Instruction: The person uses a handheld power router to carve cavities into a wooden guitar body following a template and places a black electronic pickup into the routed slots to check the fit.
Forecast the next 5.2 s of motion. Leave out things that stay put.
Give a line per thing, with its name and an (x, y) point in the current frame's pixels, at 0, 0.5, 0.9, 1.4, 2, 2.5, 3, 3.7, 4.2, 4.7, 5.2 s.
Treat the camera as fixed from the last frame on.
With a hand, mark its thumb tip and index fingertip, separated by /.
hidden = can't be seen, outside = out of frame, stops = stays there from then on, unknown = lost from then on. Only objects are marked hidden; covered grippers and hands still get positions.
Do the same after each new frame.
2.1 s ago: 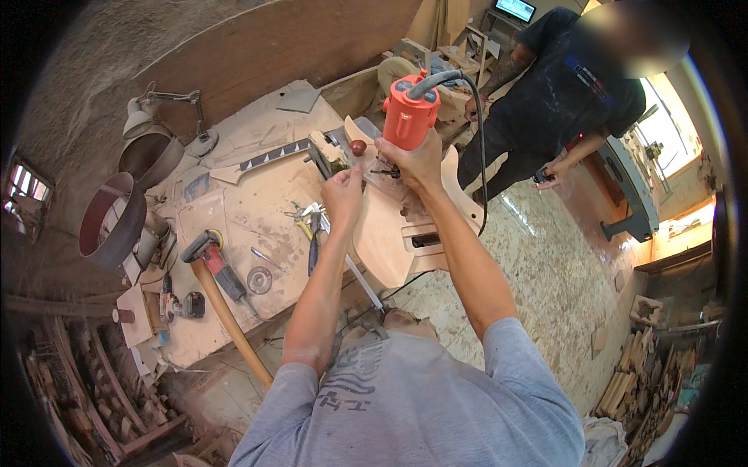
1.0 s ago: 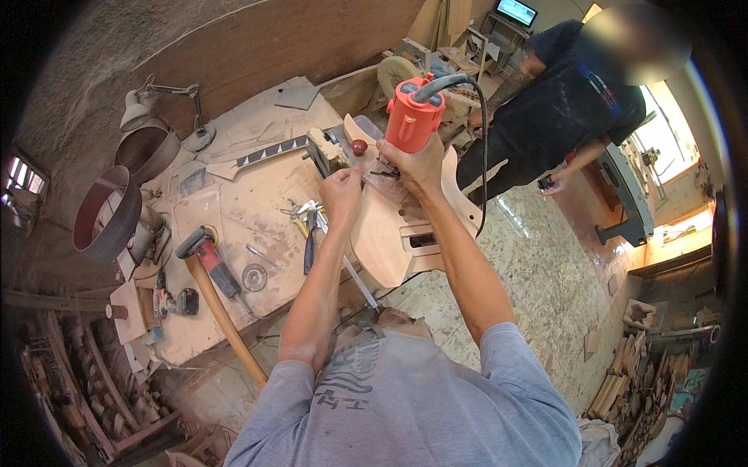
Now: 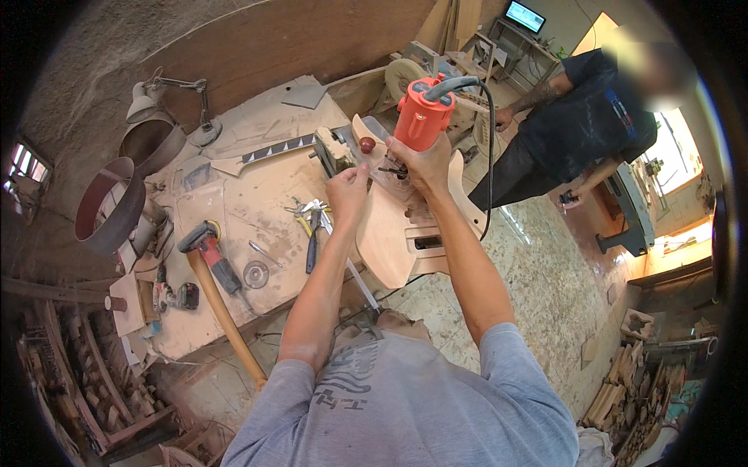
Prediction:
orange handheld power router: (420, 128) (418, 129) (417, 128) (417, 128) (419, 131) (419, 131) (421, 130) (520, 128) (456, 197) (280, 298) (288, 215)
left hand: (365, 164)/(364, 173) (363, 164)/(363, 173) (364, 164)/(363, 172) (363, 164)/(363, 171) (364, 165)/(363, 174) (363, 167)/(363, 175) (365, 166)/(363, 174) (557, 79)/(561, 45) (558, 191)/(591, 168) (225, 290)/(247, 246) (178, 410)/(178, 403)
right hand: (388, 143)/(409, 114) (386, 143)/(410, 113) (386, 142)/(408, 112) (387, 142)/(407, 115) (387, 145)/(410, 112) (386, 144)/(410, 116) (388, 146)/(411, 117) (463, 127)/(497, 96) (365, 240)/(417, 145) (255, 322)/(252, 253) (273, 217)/(279, 214)

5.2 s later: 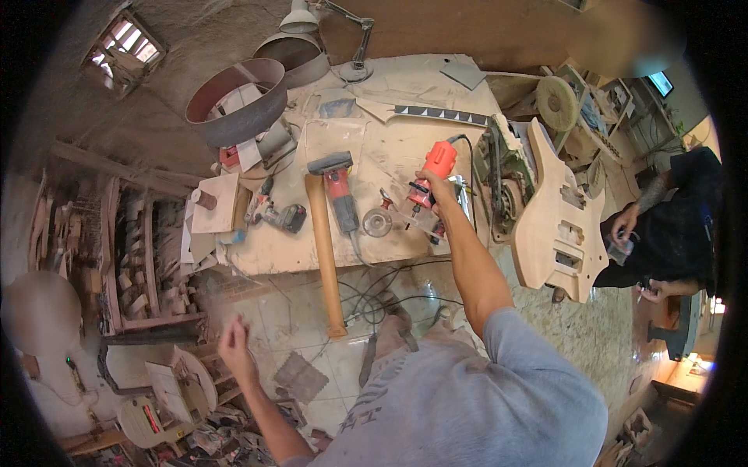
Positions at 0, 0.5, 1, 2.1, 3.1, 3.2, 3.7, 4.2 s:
orange handheld power router: (434, 175) (421, 183) (434, 193) stops
wooden guitar body: (562, 228) (562, 228) (562, 228) (381, 306) (421, 326) (420, 325) (448, 314) (470, 317)
silver metal spray gun: hidden hidden (523, 376) (436, 373) (436, 373) (436, 373) (436, 373) hidden
left hand: (237, 322)/(238, 314) (259, 310)/(259, 305) (491, 198)/(482, 200) (306, 325)/(304, 287) (358, 313)/(322, 284) (368, 310)/(327, 284) (412, 278)/(344, 256) (438, 279)/(379, 244)
right hand: (416, 171)/(420, 172) (404, 179)/(410, 188) (510, 337)/(498, 339) (448, 364)/(444, 364) (490, 324)/(479, 289) (489, 324)/(478, 291) (505, 332)/(502, 300) (520, 343)/(521, 312)

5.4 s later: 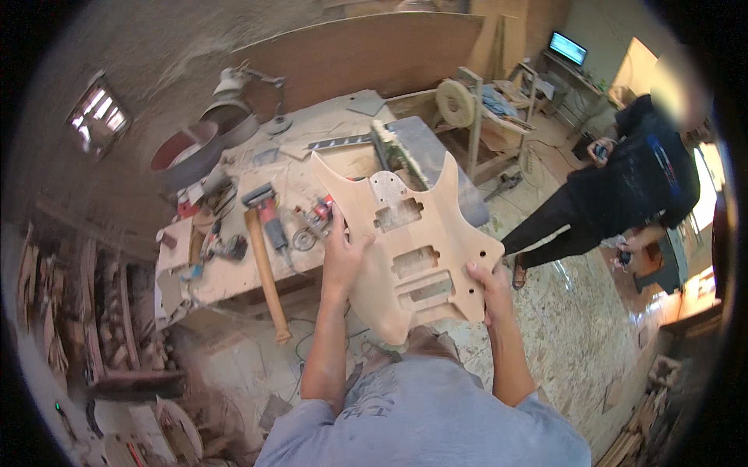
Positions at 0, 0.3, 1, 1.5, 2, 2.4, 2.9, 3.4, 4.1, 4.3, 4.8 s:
wooden guitar body: (409, 252) (449, 201) (444, 195) (454, 191) stops
black guitar pickup with wires: (600, 152) (600, 152) (600, 152) (600, 152) (456, 115) (450, 124) (448, 138) (466, 134) (452, 152) (452, 153) (452, 158)
left hand: (367, 235)/(344, 198) (409, 188)/(395, 159) (411, 182)/(395, 165) (416, 176)/(400, 154) (443, 160)/(425, 142) (432, 157)/(425, 150) (431, 155)/(429, 154) (438, 145)/(441, 140) (426, 153)/(433, 148) (427, 154)/(433, 150) (435, 156)/(437, 153)
right hand: (471, 263)/(469, 247) (502, 201)/(495, 197) (487, 197)/(481, 195) (503, 197)/(515, 193) (469, 146)/(461, 131) (452, 153)/(446, 138) (453, 166)/(444, 150) (463, 153)/(455, 138) (454, 168)/(441, 151) stops

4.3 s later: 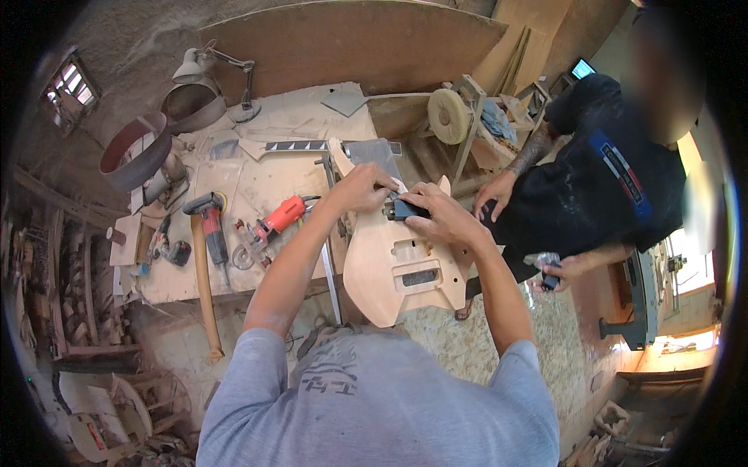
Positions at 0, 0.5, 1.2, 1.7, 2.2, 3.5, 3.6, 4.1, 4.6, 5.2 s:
black guitar pickup with wires: (410, 209) (412, 212) (401, 209) (401, 210) (400, 211) (407, 209) (407, 208) (409, 203) (410, 197) (416, 187)
left hand: (387, 192)/(395, 187) (396, 196)/(400, 191) (390, 194)/(396, 191) (388, 192)/(393, 177) (385, 226)/(389, 207) (388, 242)/(395, 215) (388, 242)/(395, 215) (388, 240)/(393, 214) (391, 239)/(395, 214) (390, 234)/(388, 213)
right hand: (411, 224)/(401, 198) (413, 225)/(404, 200) (403, 222)/(393, 197) (435, 199)/(429, 181) (433, 210)/(428, 200) (437, 224)/(426, 206) (439, 217)/(432, 199) (440, 205)/(435, 197) (449, 214)/(437, 196) (418, 229)/(410, 202)

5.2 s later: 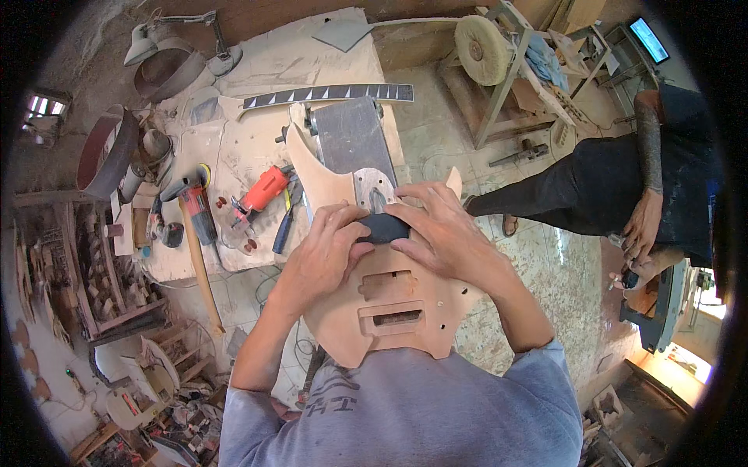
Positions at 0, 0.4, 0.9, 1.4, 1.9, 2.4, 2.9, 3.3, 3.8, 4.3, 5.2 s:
wooden guitar body: (386, 276) (386, 276) (386, 276) (386, 276) (372, 270) (356, 253) (358, 269) (362, 242) (374, 242) (367, 253) (356, 257)
black guitar pickup with wires: (382, 228) (440, 198) (582, 216) (652, 298) (652, 298) (652, 298) (652, 298) (652, 298) (652, 298) (652, 298) hidden
left hand: (367, 250)/(362, 227) (370, 217)/(365, 186) (416, 249)/(407, 225) (364, 230)/(350, 203) (344, 206)/(331, 178) (421, 201)/(446, 190) (364, 207)/(366, 177) (305, 250)/(272, 224) (311, 201)/(300, 180) (251, 270)/(242, 259) (276, 199)/(267, 186)
right hand: (406, 247)/(396, 208) (452, 193)/(455, 152) (587, 224)/(577, 206) (596, 231)/(585, 211) (438, 303)/(449, 279) (333, 343)/(354, 308) (486, 301)/(505, 282) (466, 257)/(487, 244) (433, 316)/(455, 300) (366, 303)/(371, 285) (387, 394)/(392, 389)

